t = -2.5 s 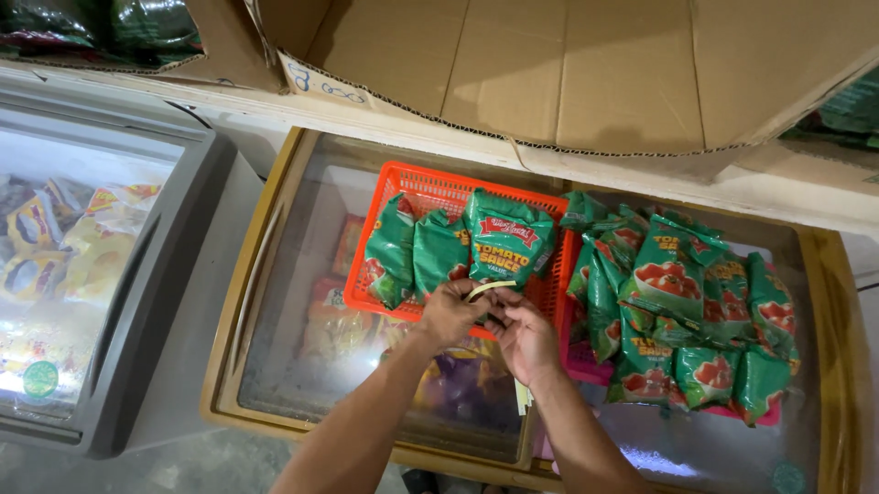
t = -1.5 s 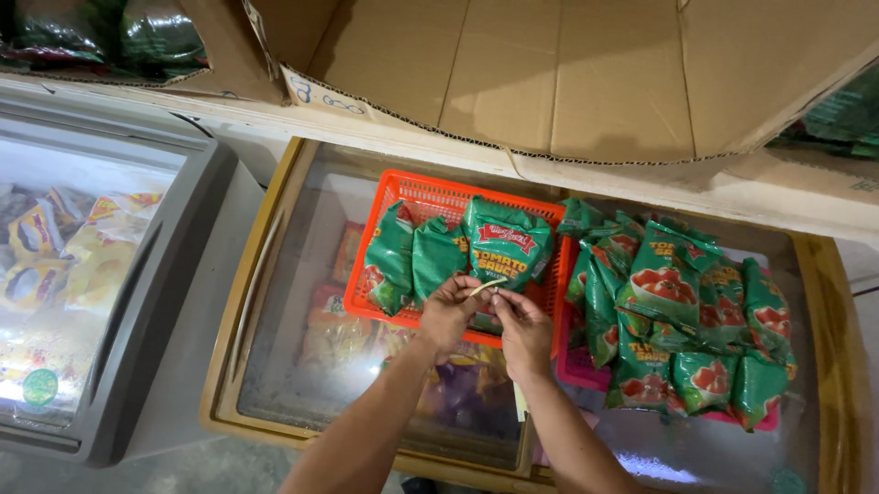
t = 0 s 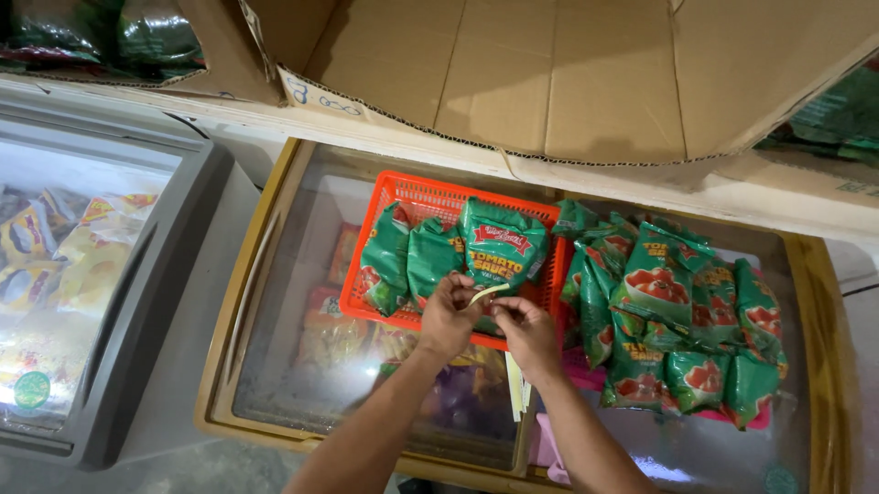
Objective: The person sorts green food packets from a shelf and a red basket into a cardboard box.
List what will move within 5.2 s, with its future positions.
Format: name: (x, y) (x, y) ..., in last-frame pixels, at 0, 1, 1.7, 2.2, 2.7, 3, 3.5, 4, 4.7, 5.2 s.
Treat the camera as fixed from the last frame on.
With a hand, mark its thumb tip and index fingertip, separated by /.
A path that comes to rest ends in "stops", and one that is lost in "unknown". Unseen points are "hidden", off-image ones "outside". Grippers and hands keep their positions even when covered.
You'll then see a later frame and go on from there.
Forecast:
green tomato sauce packet: (499, 263) (499, 263) (499, 263) (499, 263) (497, 265) (498, 270) (517, 290) (602, 350) (788, 355) outside
pale yellow sticker strip: (486, 291) (468, 287) (470, 286) (464, 288) (453, 282) (467, 269) (493, 259) (599, 323) (866, 354) outside
left hand: (482, 302)/(473, 283) (476, 288)/(469, 279) (479, 287)/(471, 276) (471, 290)/(464, 281) (459, 275)/(460, 271) (486, 267)/(470, 270) (511, 263)/(491, 264) (635, 333)/(584, 309) outside/(828, 321) outside
right hand: (495, 309)/(492, 304) (509, 292)/(503, 293) (493, 288)/(491, 290) (487, 277)/(498, 278) (524, 274)/(535, 274) (518, 271)/(519, 277) (548, 263)/(539, 272) (644, 320)/(628, 328) (874, 319)/(861, 348) outside

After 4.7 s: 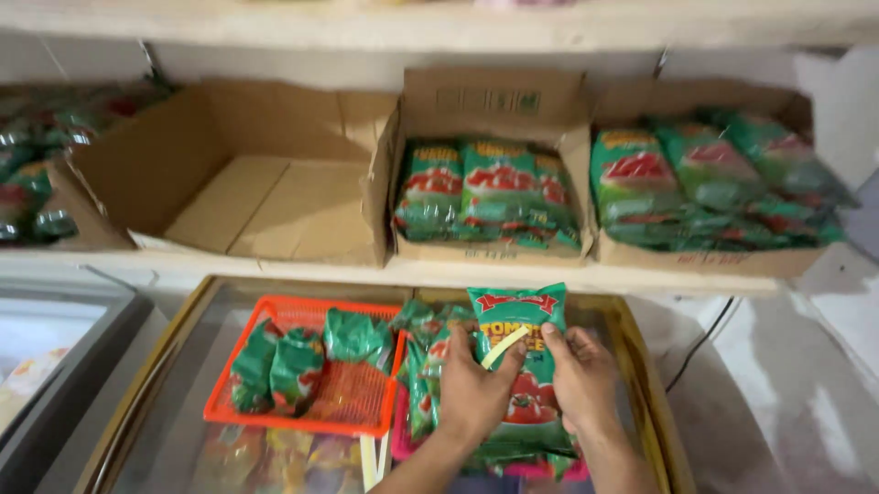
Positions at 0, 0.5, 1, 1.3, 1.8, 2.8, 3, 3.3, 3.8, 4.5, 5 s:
green tomato sauce packet: (522, 373) (541, 224) (534, 185) (548, 170) (548, 168) (570, 158) (570, 158) (570, 158) (570, 158) (570, 158) hidden
green tomato sauce packet: (358, 338) (358, 338) (358, 338) (358, 338) (358, 338) (358, 338) (358, 338) (358, 338) (355, 332) (349, 355) (358, 363)
pale yellow sticker strip: (503, 346) (530, 196) (529, 159) (528, 142) (503, 171) (385, 330) (338, 379) (330, 383) (320, 368) (317, 378) (318, 381)
left hand: (520, 347)/(482, 329) (550, 201)/(498, 185) (547, 153)/(498, 136) (538, 152)/(503, 142) (508, 177)/(495, 161) (390, 330)/(387, 328) (349, 379)/(349, 386) (332, 393)/(342, 400) (320, 378)/(338, 379) (315, 369)/(334, 367) (317, 374)/(336, 372)
right hand: (549, 328)/(553, 353) (576, 186)/(576, 208) (558, 149)/(576, 130) (543, 182)/(553, 157) (525, 187)/(525, 159) (402, 342)/(403, 323) (375, 371)/(375, 348) (374, 371)/(377, 330) (379, 343)/(385, 331) (348, 356)/(378, 336) (330, 388)/(330, 381)

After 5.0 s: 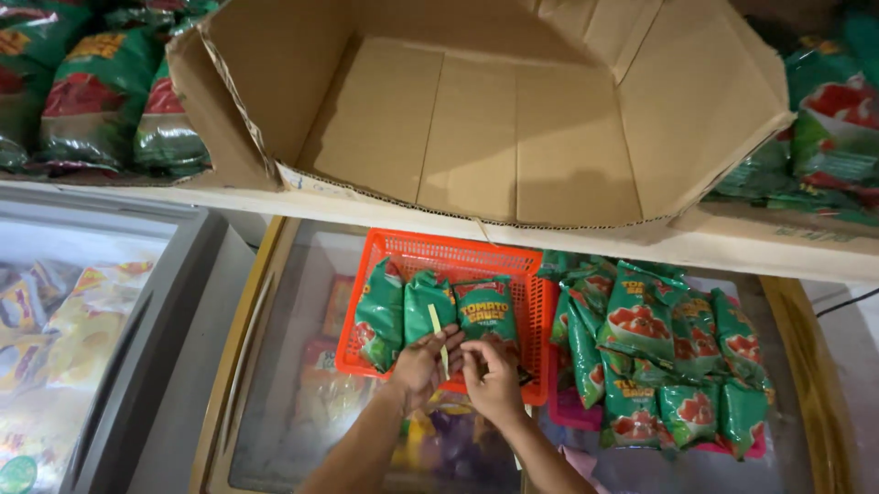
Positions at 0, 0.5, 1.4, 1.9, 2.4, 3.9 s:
pale yellow sticker strip: (439, 339) (439, 333) (460, 332) (463, 329) (462, 335) (460, 324)
left hand: (441, 332)/(456, 328) (443, 333)/(459, 328) (459, 339)/(465, 336) (463, 341)/(468, 329) (462, 340)/(466, 331) (456, 346)/(449, 328)
right hand: (466, 354)/(464, 346) (452, 371)/(453, 351) (466, 358)/(467, 343) (467, 358)/(468, 350) (475, 356)/(476, 353) (491, 344)/(487, 348)

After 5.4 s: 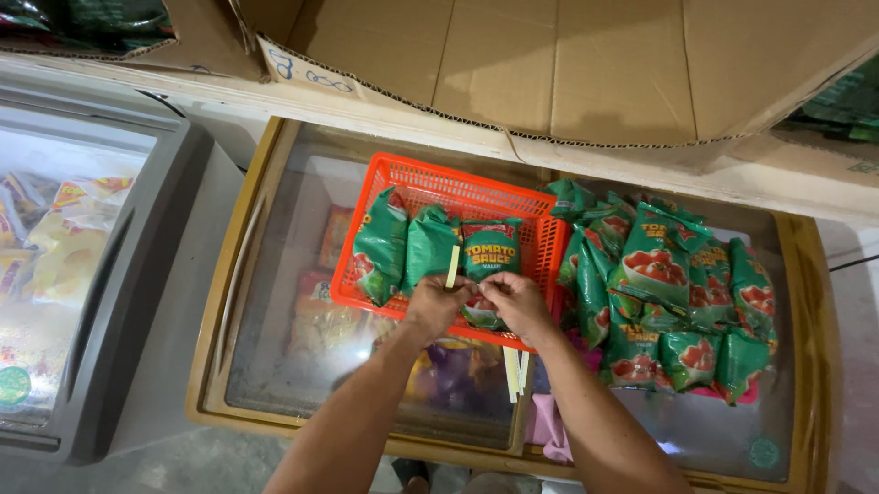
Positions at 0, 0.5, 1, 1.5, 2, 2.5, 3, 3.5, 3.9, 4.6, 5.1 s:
green tomato sauce packet: (490, 268) (490, 268) (490, 268) (493, 282) (568, 292) (744, 330) outside (831, 26) (773, 25) outside outside
pale yellow sticker strip: (453, 268) (444, 268) (473, 297) (499, 298) (533, 299) (722, 355) outside outside (866, 102) (641, 301) (536, 301)
left hand: (470, 290)/(475, 289) (467, 286)/(470, 281) (474, 291)/(466, 291) (481, 282)/(466, 291) (547, 291)/(531, 308) (731, 331)/(703, 343) outside outside (819, 145)/(822, 73) (634, 281)/(636, 259) (451, 276)/(418, 243)
right hand: (482, 287)/(480, 288) (485, 286)/(494, 291) (526, 266)/(530, 264) (509, 274)/(512, 280) (585, 275)/(580, 292) (755, 303)/(734, 318) outside outside outside outside (528, 262)/(537, 244)

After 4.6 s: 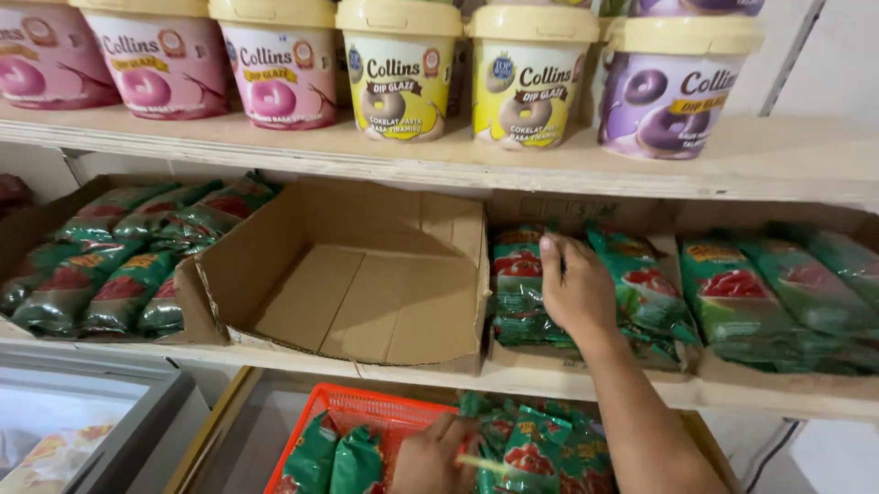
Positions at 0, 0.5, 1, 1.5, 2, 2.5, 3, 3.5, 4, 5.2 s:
green tomato sauce packet: (357, 464) (358, 447) (379, 450) (382, 430) (399, 441) (397, 460) (379, 460) stops
pale yellow sticker strip: (483, 464) (429, 484) outside (402, 464) (400, 476) (398, 487) outside (389, 482) (390, 482) (383, 479)
left hand: (476, 447)/(474, 427) (369, 472)/(345, 443) outside/(366, 465) (386, 471)/(388, 444) outside/(398, 464) outside outside (392, 493)/(395, 490) (391, 487)/(396, 482) (384, 486)/(388, 478)
right hand: (547, 242)/(548, 237) (401, 440)/(407, 424) (408, 478)/(400, 482) (429, 463)/(405, 476) (428, 431)/(411, 444) (421, 466)/(443, 449) outside/(409, 493) outside outside outside

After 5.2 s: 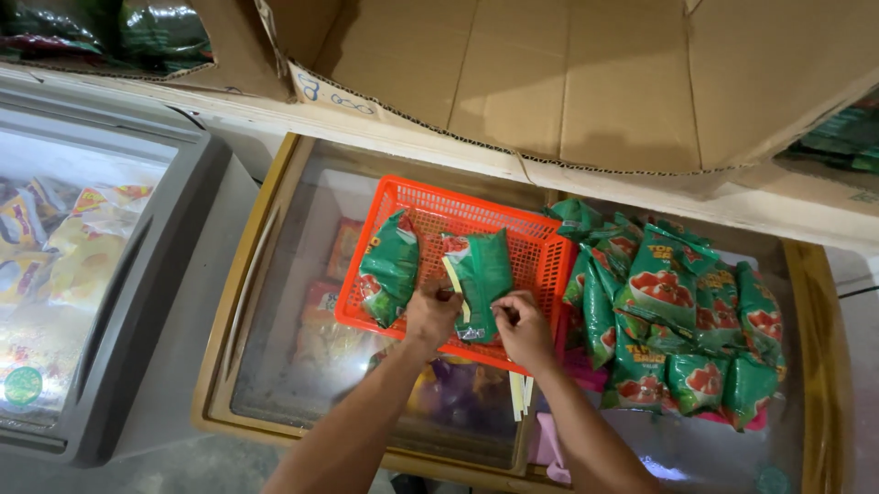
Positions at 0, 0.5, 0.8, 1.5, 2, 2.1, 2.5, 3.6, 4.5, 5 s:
green tomato sauce packet: (479, 281) (479, 281) (479, 281) (479, 281) (479, 281) (479, 281) (479, 281) (479, 281) (532, 357) (720, 440)
pale yellow sticker strip: (456, 287) (454, 291) (454, 293) (479, 297) (490, 303) (490, 303) (475, 288) (454, 286) hidden hidden
left hand: (460, 295)/(460, 286) (457, 300)/(463, 296) (457, 303)/(459, 299) (471, 299)/(471, 297) (482, 312)/(476, 295) (481, 311)/(474, 295) (481, 299)/(472, 290) (451, 293)/(448, 293) (528, 298)/(539, 310) (700, 351)/(732, 359)
right hand: (495, 310)/(496, 306) (496, 307)/(498, 302) (493, 301)/(501, 299) (512, 295)/(499, 300) (505, 294)/(491, 303) (504, 294)/(493, 306) (494, 299)/(490, 302) (513, 278)/(513, 280) (563, 316)/(578, 300) (757, 382)/(702, 365)

